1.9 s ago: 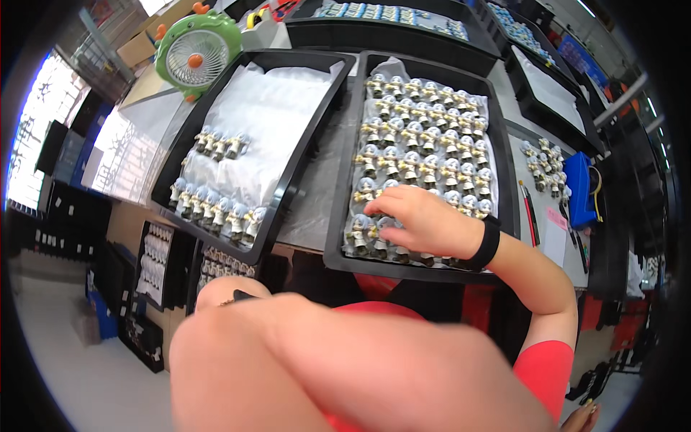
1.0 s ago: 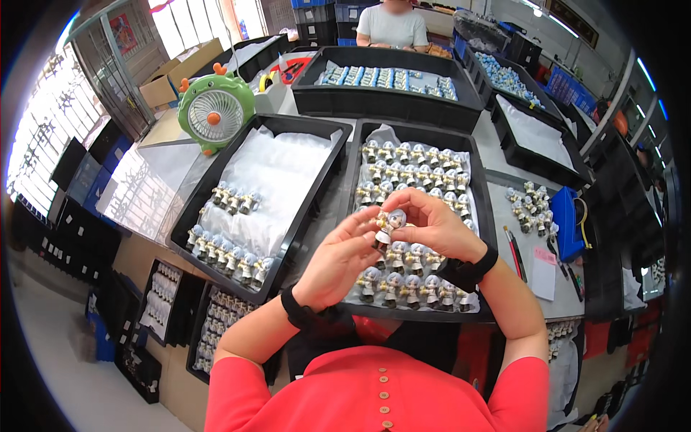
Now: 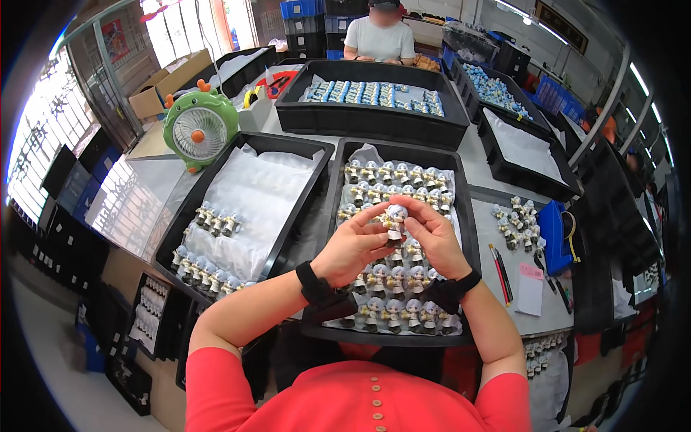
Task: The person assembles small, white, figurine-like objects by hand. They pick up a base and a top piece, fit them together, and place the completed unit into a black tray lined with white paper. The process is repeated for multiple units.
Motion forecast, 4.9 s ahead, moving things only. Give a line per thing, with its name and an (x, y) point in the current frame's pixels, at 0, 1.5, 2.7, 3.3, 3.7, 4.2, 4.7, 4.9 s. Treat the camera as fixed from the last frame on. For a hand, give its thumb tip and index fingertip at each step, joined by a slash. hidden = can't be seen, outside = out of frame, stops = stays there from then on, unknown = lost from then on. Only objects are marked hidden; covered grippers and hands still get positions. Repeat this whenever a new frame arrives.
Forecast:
white and gold figurine with pale blue hair: (395, 224) (387, 235) stops
left hand: (386, 236)/(389, 203) (373, 222)/(394, 225) (369, 220)/(398, 224) (376, 223)/(398, 219) (369, 221)/(396, 229) (374, 226)/(391, 223) (385, 251)/(385, 219) (386, 252)/(385, 218)
right hand: (405, 223)/(398, 197) (382, 260)/(397, 203) (382, 264)/(394, 200) (385, 259)/(388, 208) (379, 267)/(388, 212) (381, 266)/(388, 212) (386, 255)/(392, 211) (388, 250)/(395, 216)

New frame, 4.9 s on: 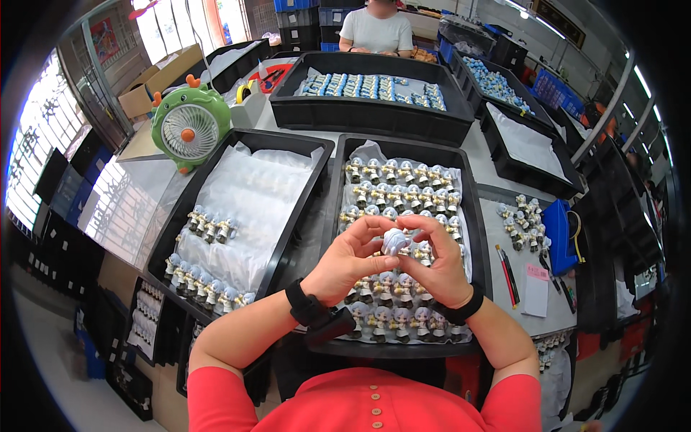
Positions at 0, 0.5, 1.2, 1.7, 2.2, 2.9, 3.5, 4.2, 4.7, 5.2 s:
white and gold figurine with pale blue hair: (396, 242) (391, 237) (388, 232) (391, 233) (396, 224) (391, 223) (253, 209) hidden hidden hidden
left hand: (396, 261)/(393, 224) (390, 250)/(390, 223) (375, 228)/(386, 210) (381, 233)/(385, 208) (384, 240)/(382, 211) (398, 235)/(398, 219) (257, 221)/(261, 202) (247, 233)/(248, 217) (234, 95)/(254, 87) outside/(202, 24)
right hand: (397, 258)/(405, 222) (396, 265)/(404, 225) (394, 268)/(407, 229) (397, 259)/(413, 232) (416, 234)/(405, 221) (397, 257)/(402, 223) (393, 262)/(393, 223) (391, 263)/(384, 242) (344, 274)/(343, 242) (336, 426)/(339, 265)

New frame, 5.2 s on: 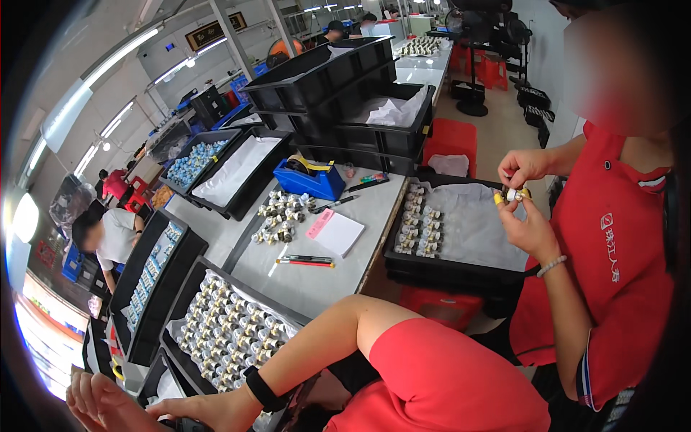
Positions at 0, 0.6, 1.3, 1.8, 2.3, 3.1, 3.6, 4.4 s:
right hand: outside/(148, 418) outside outside/(201, 428) (232, 430)/(225, 424) outside/(239, 428) (185, 375)/(183, 375) (192, 375)/(191, 376) (189, 378)/(188, 377)

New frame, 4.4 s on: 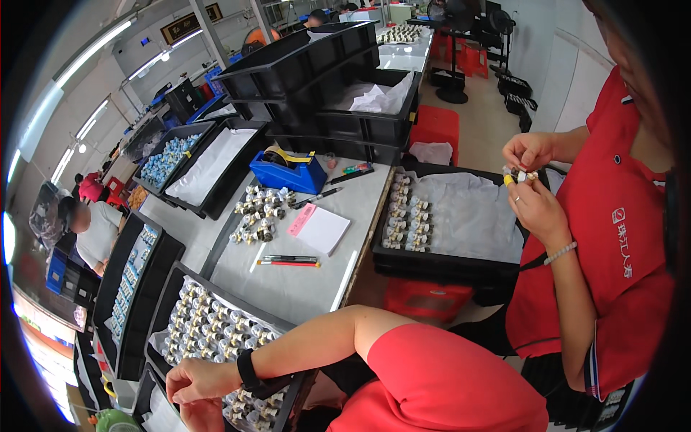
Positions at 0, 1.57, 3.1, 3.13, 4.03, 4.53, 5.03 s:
white and gold figurine with pale blue hair: hidden outside (197, 383) (197, 384) (189, 384) (187, 383) (196, 388)
left hand: (184, 400)/(182, 386) (166, 400)/(168, 392) (195, 391)/(191, 374) (195, 391)/(192, 375) (193, 390)/(186, 379) (192, 391)/(186, 382) (192, 389)/(202, 373)
right hand: (180, 402)/(178, 400) outside (218, 386)/(188, 367) (218, 386)/(186, 366) (215, 394)/(180, 368) (216, 393)/(176, 363) (224, 396)/(174, 378)

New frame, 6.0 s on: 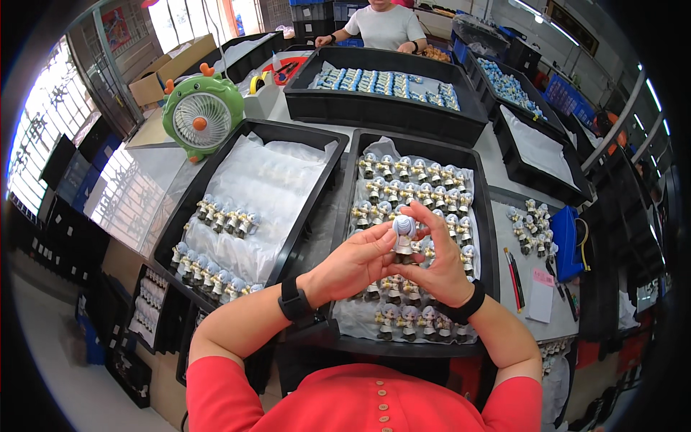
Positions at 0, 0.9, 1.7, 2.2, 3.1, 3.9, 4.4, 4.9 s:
white and gold figurine with pale blue hair: (404, 238) (403, 229) (399, 233) (400, 232) (399, 232) (265, 224) (263, 227) (261, 232)
left hand: (393, 228)/(417, 220) (399, 240)/(408, 212) (389, 225)/(410, 217) (388, 224)/(410, 215) (406, 246)/(409, 209) (270, 228)/(271, 211) (265, 233)/(268, 217) (383, 242)/(393, 227)
right hand: (395, 268)/(414, 204) (408, 251)/(409, 213) (409, 261)/(409, 208) (405, 263)/(409, 205) (414, 243)/(414, 220) (418, 232)/(415, 221) (404, 247)/(400, 238) (399, 319)/(387, 308)

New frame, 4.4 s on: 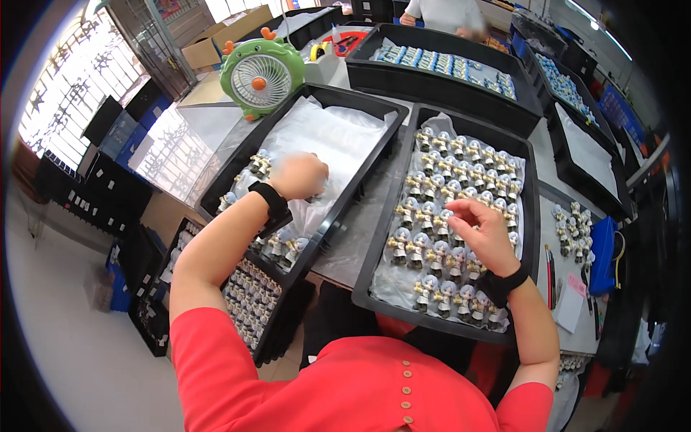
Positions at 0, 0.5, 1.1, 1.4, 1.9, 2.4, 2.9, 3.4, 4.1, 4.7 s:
white and gold figurine with pale blue hair: (425, 292) (428, 292) (450, 218) (451, 214) (447, 213) (443, 221) (446, 216) (445, 214) (449, 214) (443, 213)
left hand: (317, 193)/(321, 178) (436, 208)/(446, 196) (446, 231)/(448, 205) (442, 218)/(442, 202) (434, 205)/(439, 198) (443, 212)/(461, 209) (437, 205)/(459, 203) (436, 203)/(458, 199) (447, 226)/(457, 202) (447, 233)/(450, 197)
right hand: (453, 221)/(450, 211) (436, 294)/(427, 280) (450, 230)/(457, 202) (448, 239)/(464, 191) (436, 245)/(455, 188) (437, 250)/(451, 188) (435, 250)/(462, 180) (436, 248)/(457, 182) (459, 224)/(465, 201) (448, 236)/(463, 197)

